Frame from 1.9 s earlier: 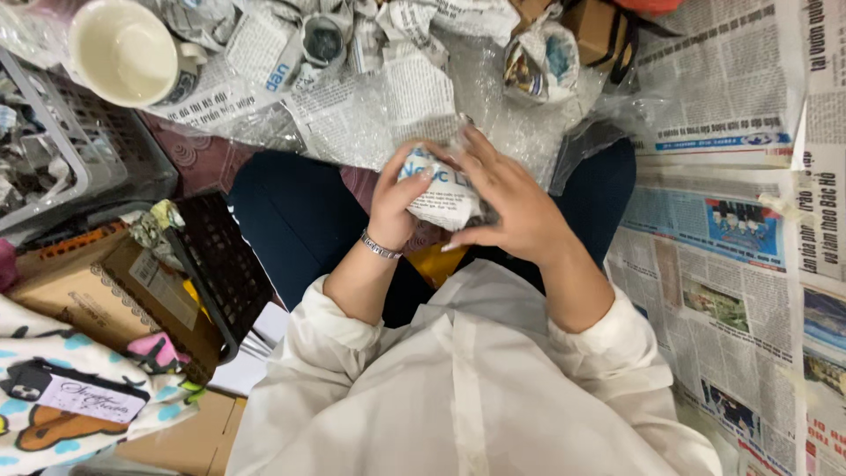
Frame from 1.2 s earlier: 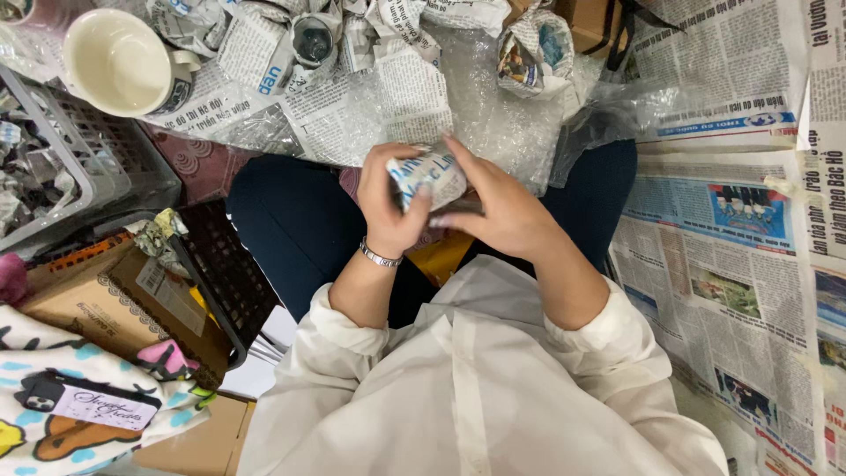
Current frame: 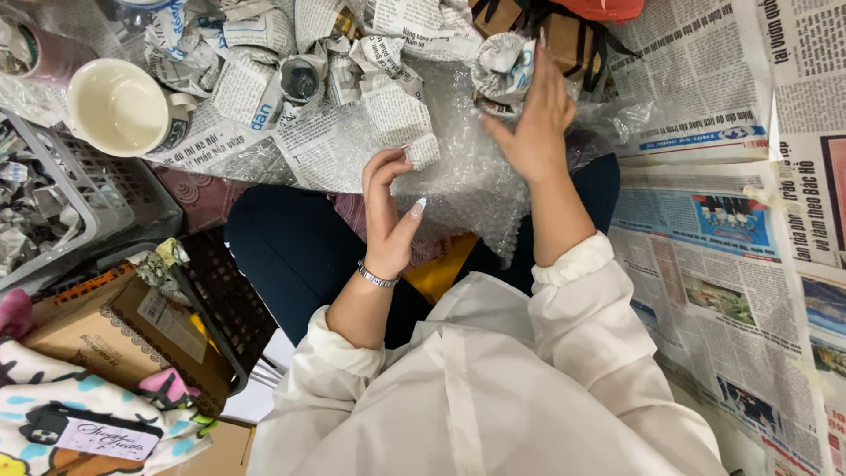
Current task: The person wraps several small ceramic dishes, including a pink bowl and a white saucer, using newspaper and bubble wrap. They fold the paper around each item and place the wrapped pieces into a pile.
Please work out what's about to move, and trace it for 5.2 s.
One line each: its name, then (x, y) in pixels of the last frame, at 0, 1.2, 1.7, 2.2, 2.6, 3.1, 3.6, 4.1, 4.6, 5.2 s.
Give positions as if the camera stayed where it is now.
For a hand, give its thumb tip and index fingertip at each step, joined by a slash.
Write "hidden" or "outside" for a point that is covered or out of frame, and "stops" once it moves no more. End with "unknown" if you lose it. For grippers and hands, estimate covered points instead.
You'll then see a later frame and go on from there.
newspaper-wrapped cup: (399, 119) (399, 119) (399, 130) (399, 127) (404, 118) (351, 87) (326, 82) (357, 106) (375, 135) (374, 133)
left hand: (422, 206)/(409, 165) (381, 191)/(366, 169) (376, 192)/(363, 175) (383, 170)/(366, 150) (406, 172)/(362, 140) (359, 126)/(344, 83) (347, 127)/(318, 84) (353, 150)/(341, 87) (395, 170)/(331, 85) (398, 152)/(325, 91)
right hand: (481, 118)/(550, 46) (412, 218)/(412, 187) (414, 204)/(405, 149) (404, 178)/(403, 124) (424, 147)/(425, 107) (394, 159)/(371, 80) (319, 174)/(318, 57) (372, 147)/(353, 52) (348, 180)/(325, 124) (359, 143)/(299, 101)

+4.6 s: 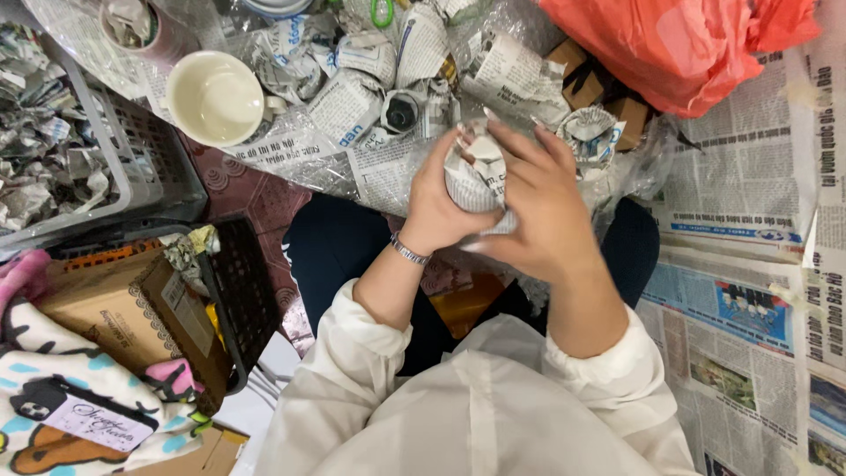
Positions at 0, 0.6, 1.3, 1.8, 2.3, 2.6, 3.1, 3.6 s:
newspaper-wrapped cup: (476, 175) (472, 172) (476, 146) (510, 64) (480, 108) (471, 123) (496, 80) outside
left hand: (497, 211)/(462, 128) (500, 195)/(455, 131) (490, 178)/(434, 115) (466, 166)/(437, 108) (437, 136)/(429, 95) (418, 133)/(431, 94) (414, 132)/(422, 107) (395, 122)/(418, 109)
right hand: (480, 217)/(476, 166) (484, 184)/(450, 140) (482, 132)/(489, 82) (587, 58)/(563, 29) (549, 104)/(528, 71) (535, 112)/(505, 86) (557, 64)/(545, 37) outside

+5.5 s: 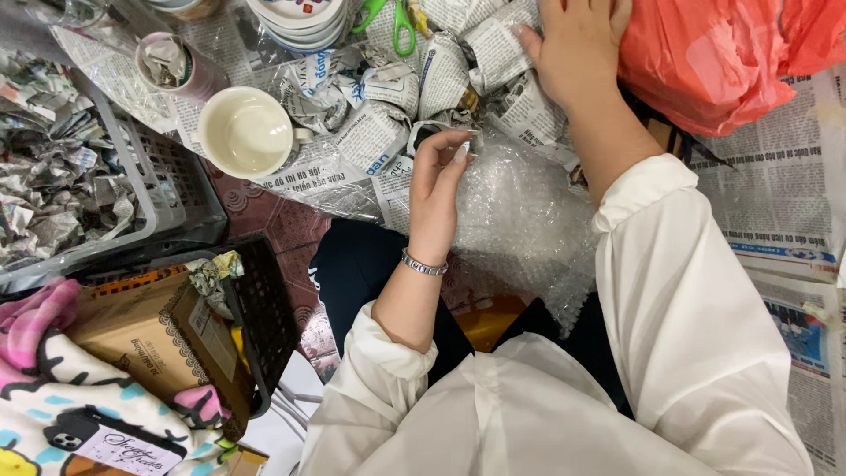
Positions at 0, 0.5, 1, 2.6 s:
left hand: (461, 157)/(465, 138) (467, 156)/(466, 134) (481, 158)/(479, 130) (490, 108)/(476, 58)

